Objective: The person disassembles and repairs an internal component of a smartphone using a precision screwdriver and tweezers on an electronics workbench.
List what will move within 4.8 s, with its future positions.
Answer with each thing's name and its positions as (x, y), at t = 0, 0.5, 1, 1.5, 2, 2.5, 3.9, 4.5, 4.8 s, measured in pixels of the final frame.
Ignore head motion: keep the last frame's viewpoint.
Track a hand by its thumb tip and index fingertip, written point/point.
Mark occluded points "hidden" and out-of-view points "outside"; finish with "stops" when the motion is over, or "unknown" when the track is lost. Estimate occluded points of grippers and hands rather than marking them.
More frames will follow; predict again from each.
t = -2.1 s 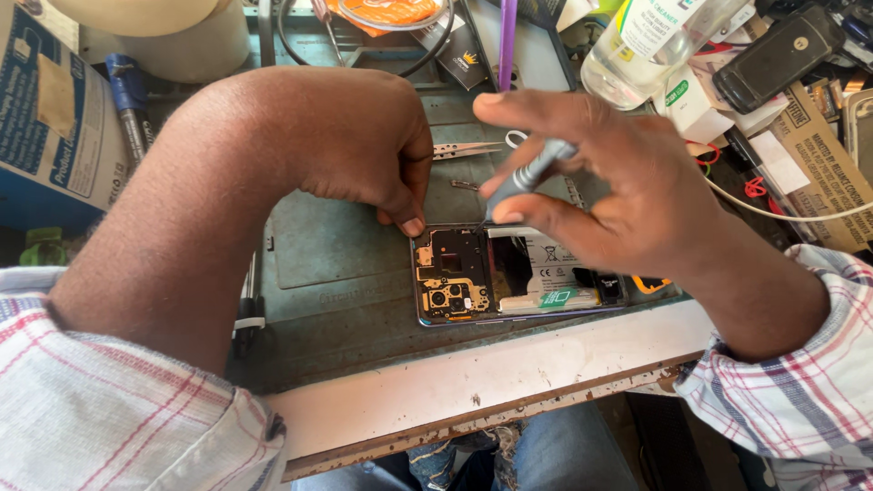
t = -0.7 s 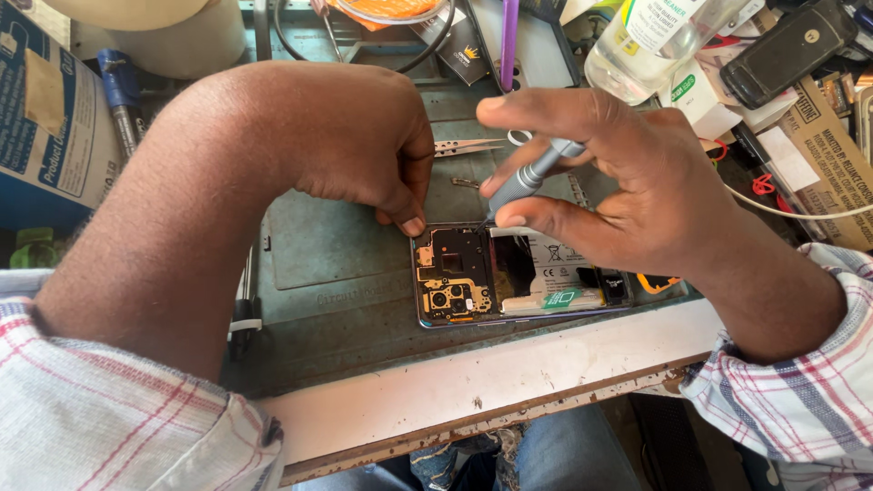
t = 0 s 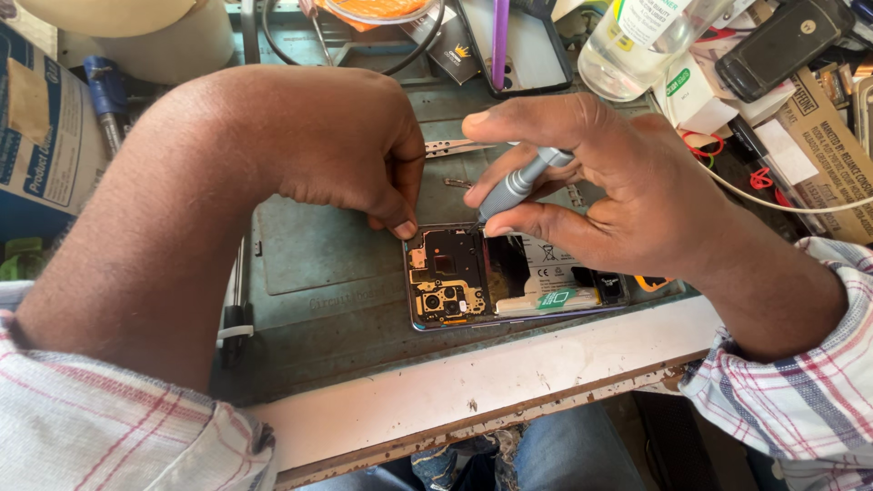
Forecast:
silver precision screwdriver: (518, 183) (615, 146) (587, 205) (589, 208) (596, 214) (589, 226) (594, 108) (637, 86) (651, 73)
left hand: (396, 230)/(392, 216) (399, 230)/(390, 221) (401, 231)/(388, 221) (400, 235)/(387, 220) (403, 234)/(391, 224) (401, 233)/(388, 220) (518, 230)/(504, 214) (520, 208)/(487, 195) (554, 184)/(515, 190)
right hand: (498, 226)/(488, 124) (605, 187)/(567, 62) (590, 249)/(524, 176) (592, 250)/(528, 180) (601, 258)/(531, 187) (594, 269)/(520, 200) (553, 165)/(585, 17) (598, 128)/outside (614, 107)/outside

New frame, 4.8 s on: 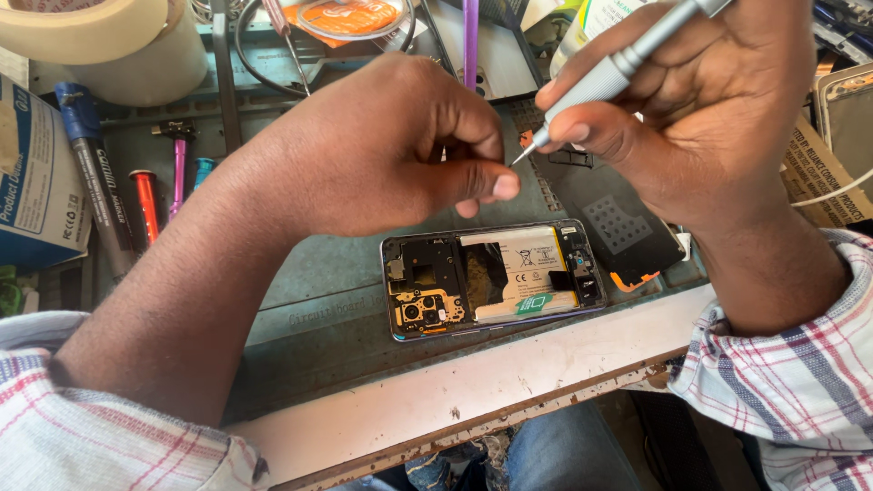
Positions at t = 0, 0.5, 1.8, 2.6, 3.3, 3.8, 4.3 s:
silver precision screwdriver: (614, 74) (647, 36) (643, 44) (626, 53) (608, 79) (611, 78) (603, 91)
left hand: (527, 186)/(490, 193) (522, 124)/(495, 147) (521, 116)/(496, 131) (510, 136)/(491, 143) (491, 133)/(462, 176) (492, 112)/(456, 179) (492, 107)/(462, 173)
right hand: (581, 107)/outside (611, 84)/outside (615, 78)/outside (606, 77)/outside (560, 115)/outside (565, 112)/outside (560, 125)/outside

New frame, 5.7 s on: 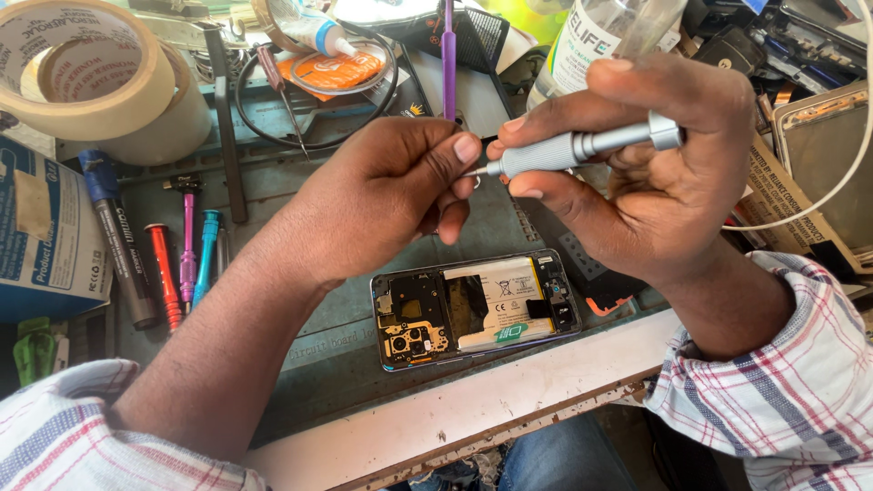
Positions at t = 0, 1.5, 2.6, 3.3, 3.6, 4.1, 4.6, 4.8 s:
silver precision screwdriver: (569, 150) (570, 156) (572, 149) (568, 150) (570, 149) (559, 156) (456, 236) (406, 274)
left hand: (480, 142)/(466, 198) (475, 136)/(460, 205) (478, 135)/(464, 201) (480, 142)/(464, 206) (483, 141)/(467, 205) (441, 205)/(387, 211) (388, 304)/(354, 266) (383, 308)/(365, 266)
right hand: (530, 178)/(602, 61) (525, 176)/(593, 78) (532, 175)/(607, 62) (525, 176)/(604, 70) (528, 174)/(612, 66) (530, 184)/(593, 72) (445, 269)/(435, 175) (410, 303)/(365, 211)

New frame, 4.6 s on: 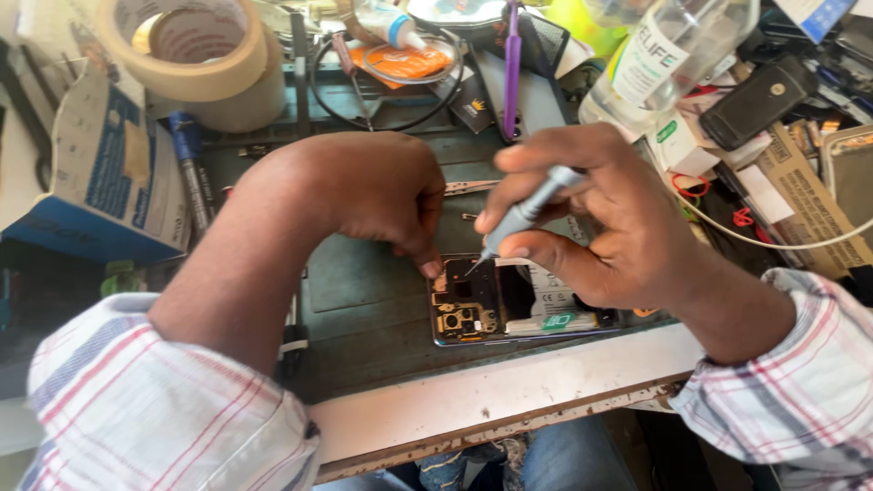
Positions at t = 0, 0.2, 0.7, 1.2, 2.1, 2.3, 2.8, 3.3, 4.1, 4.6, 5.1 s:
silver precision screwdriver: (524, 215) (472, 246) (483, 269) (470, 276) (459, 300) (472, 288) (463, 292) (465, 292) (465, 290) (464, 296) (607, 199)
left hand: (436, 282)/(407, 243) (432, 285)/(417, 245) (428, 285)/(400, 248) (428, 282)/(407, 248) (412, 246)/(424, 236) (423, 276)/(407, 248) (412, 261)/(408, 245) (412, 261)/(412, 242) (412, 257)/(411, 243) (412, 263)/(411, 248) (435, 281)/(410, 248)
right hand: (506, 248)/(514, 154) (469, 276)/(445, 182) (474, 305)/(465, 216) (463, 313)/(445, 236) (469, 325)/(437, 267) (469, 328)/(440, 244) (464, 324)/(432, 251) (467, 331)/(435, 247) (466, 324)/(434, 252) (467, 331)/(442, 263) (584, 219)/(564, 135)

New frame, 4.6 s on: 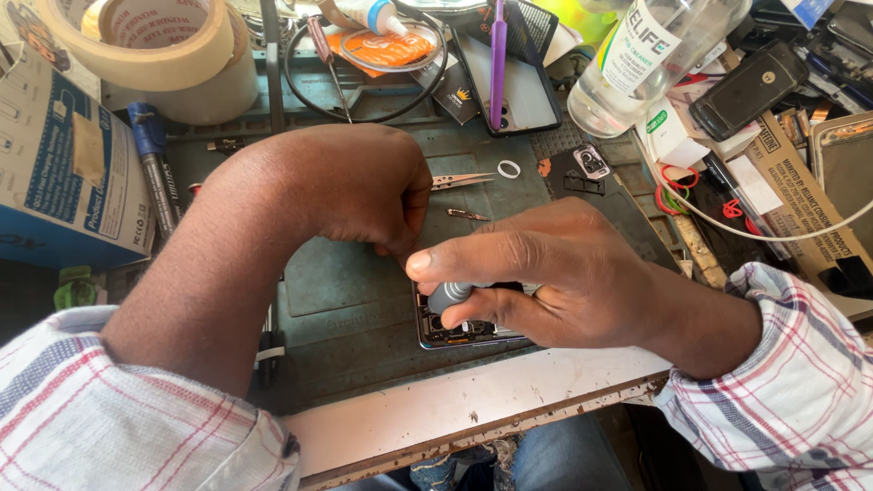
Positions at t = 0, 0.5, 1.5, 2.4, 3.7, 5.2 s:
silver precision screwdriver: (450, 293) (600, 189) (623, 147) (572, 257) (579, 260) (609, 119)
left hand: (398, 258)/(397, 242) (422, 277)/(395, 243) (462, 242)/(414, 223) (460, 243)/(415, 225) (459, 246)/(420, 226) (490, 207)/(490, 210)
right hand: (454, 329)/(426, 259) (575, 211)/(555, 123) (606, 170)/(572, 108) (574, 296)/(518, 248) (578, 298)/(518, 248) (587, 144)/(646, 27)

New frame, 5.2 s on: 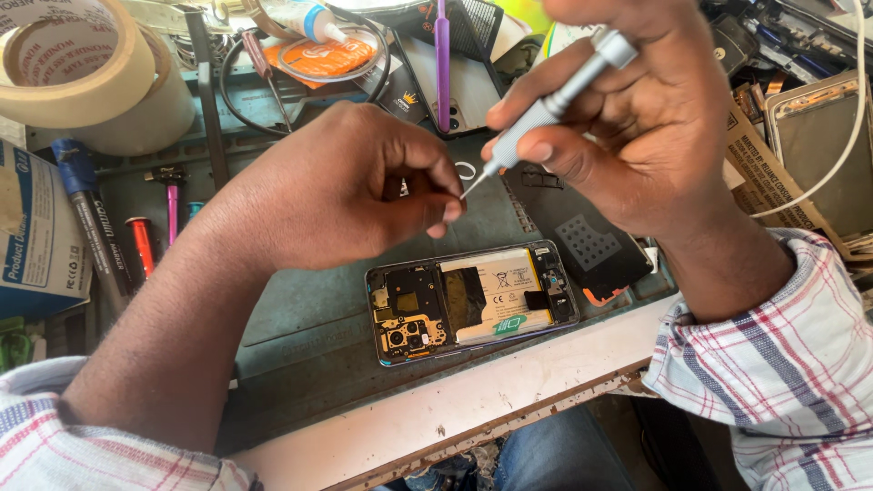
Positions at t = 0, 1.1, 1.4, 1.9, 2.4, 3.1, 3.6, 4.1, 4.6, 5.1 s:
silver precision screwdriver: (546, 113) (563, 93) (556, 104) (544, 113) (490, 187) (440, 220) (436, 218) (432, 226) stops
left hand: (443, 210)/(444, 213) (450, 169)/(455, 182) (438, 188)/(456, 194) (451, 197)/(457, 195) (394, 243)/(368, 242) (385, 281)/(356, 264) (386, 280)/(358, 265) (378, 277)/(356, 265) stops
right hand: (527, 140)/(570, 17) (555, 128)/outside (534, 136)/(609, 6) (526, 141)/(578, 6) (473, 219)/(481, 107) (430, 253)/(406, 164) (432, 250)/(401, 158) (426, 265)/(393, 180) (425, 265)/(389, 180) (434, 263)/(397, 176)

